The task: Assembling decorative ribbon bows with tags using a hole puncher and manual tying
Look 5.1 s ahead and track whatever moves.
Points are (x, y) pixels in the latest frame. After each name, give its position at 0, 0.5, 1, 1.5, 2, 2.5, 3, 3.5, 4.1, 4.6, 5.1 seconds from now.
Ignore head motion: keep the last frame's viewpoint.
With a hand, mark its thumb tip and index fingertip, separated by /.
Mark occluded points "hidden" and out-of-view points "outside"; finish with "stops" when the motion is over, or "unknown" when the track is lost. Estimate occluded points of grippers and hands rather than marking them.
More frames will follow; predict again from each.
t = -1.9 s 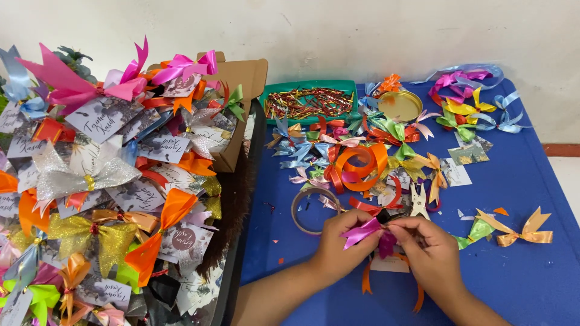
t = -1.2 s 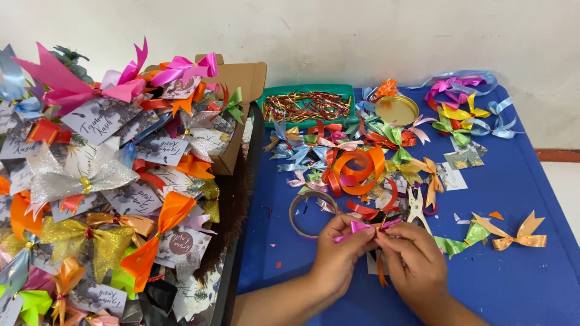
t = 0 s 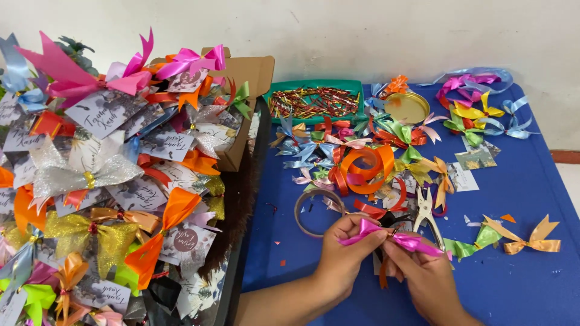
magenta satin ribbon bow: (388, 235) (394, 242) (396, 256) (390, 242) (384, 236) (380, 234) (385, 240) (388, 235) (380, 236) (385, 242) (387, 249)
left hand: (379, 237)/(375, 223) (385, 240)/(388, 227) (386, 255)/(392, 241) (386, 242)/(382, 223) (381, 236)/(374, 218) (380, 238)/(373, 222) (375, 233)/(371, 220) (375, 232)/(367, 217) (384, 238)/(375, 227) (389, 249)/(387, 237) (388, 257)/(392, 246)
right hand: (392, 249)/(386, 240) (402, 254)/(402, 242) (404, 263)/(401, 253) (407, 255)/(394, 242) (392, 262)/(388, 237) (394, 252)/(391, 241) (403, 249)/(392, 240) (391, 251)/(391, 243) (402, 241)/(403, 234) (404, 244)/(404, 236) (403, 248)/(404, 241)

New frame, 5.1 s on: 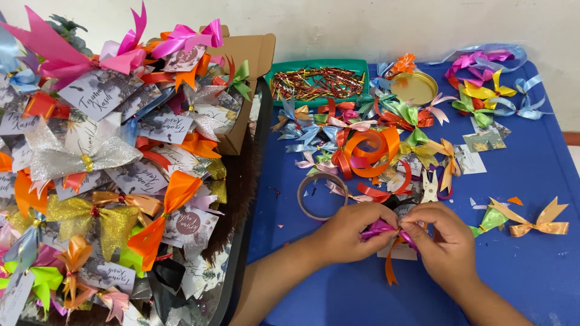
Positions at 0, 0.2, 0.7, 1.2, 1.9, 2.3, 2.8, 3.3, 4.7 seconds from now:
magenta satin ribbon bow: (388, 230) (393, 233) (411, 249) (414, 253) (406, 226) (410, 232) (401, 221) (413, 239) (392, 221)
left hand: (389, 238)/(393, 227) (391, 237)/(394, 229) (393, 255)/(393, 251) (393, 251)/(392, 251) (386, 230)/(385, 232) (392, 234)/(387, 234) (388, 229)/(387, 227) (386, 233)/(393, 232) (397, 229)/(393, 217)
right hand: (404, 229)/(406, 222) (406, 227)/(404, 220) (408, 229)/(403, 225) (404, 235)/(402, 233) (401, 237)/(394, 225) (400, 239)/(401, 225) (403, 229)/(402, 220) (405, 224)/(403, 223) (408, 223)/(408, 217)

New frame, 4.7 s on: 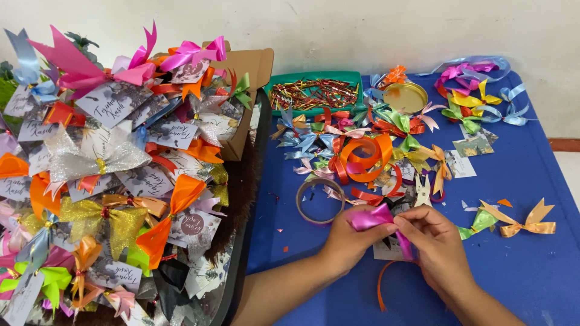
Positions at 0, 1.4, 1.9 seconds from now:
magenta satin ribbon bow: (386, 222) (368, 206) (357, 200)
white paper gift tag: (459, 164) (465, 184) (465, 184)
left hand: (390, 229)/(387, 218) (370, 213)/(375, 214) (358, 203)/(364, 202)
right hand: (401, 224)/(401, 219) (466, 183)/(483, 185) (467, 196)/(475, 175)

